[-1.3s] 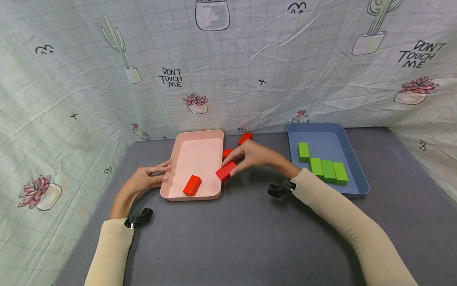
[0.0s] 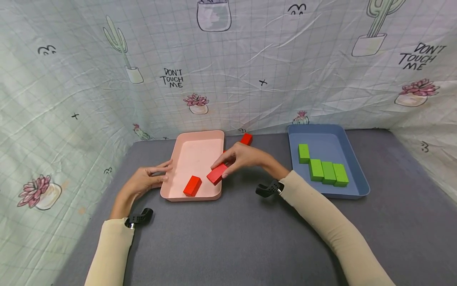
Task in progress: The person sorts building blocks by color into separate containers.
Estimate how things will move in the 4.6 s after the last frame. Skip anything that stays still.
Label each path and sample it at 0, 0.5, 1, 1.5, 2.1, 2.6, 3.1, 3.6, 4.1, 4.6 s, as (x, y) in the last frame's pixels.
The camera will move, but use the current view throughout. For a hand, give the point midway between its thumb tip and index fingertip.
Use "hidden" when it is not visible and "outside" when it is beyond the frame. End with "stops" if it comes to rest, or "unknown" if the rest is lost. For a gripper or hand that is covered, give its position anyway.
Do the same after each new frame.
red rectangular block: (217, 174) (215, 172) (212, 168) (207, 169) (201, 160) (203, 164) (199, 163) (193, 162) stops
right hand: (216, 173) (214, 172) (211, 168) (206, 168) (198, 158) (201, 162) (197, 162) (192, 161) stops

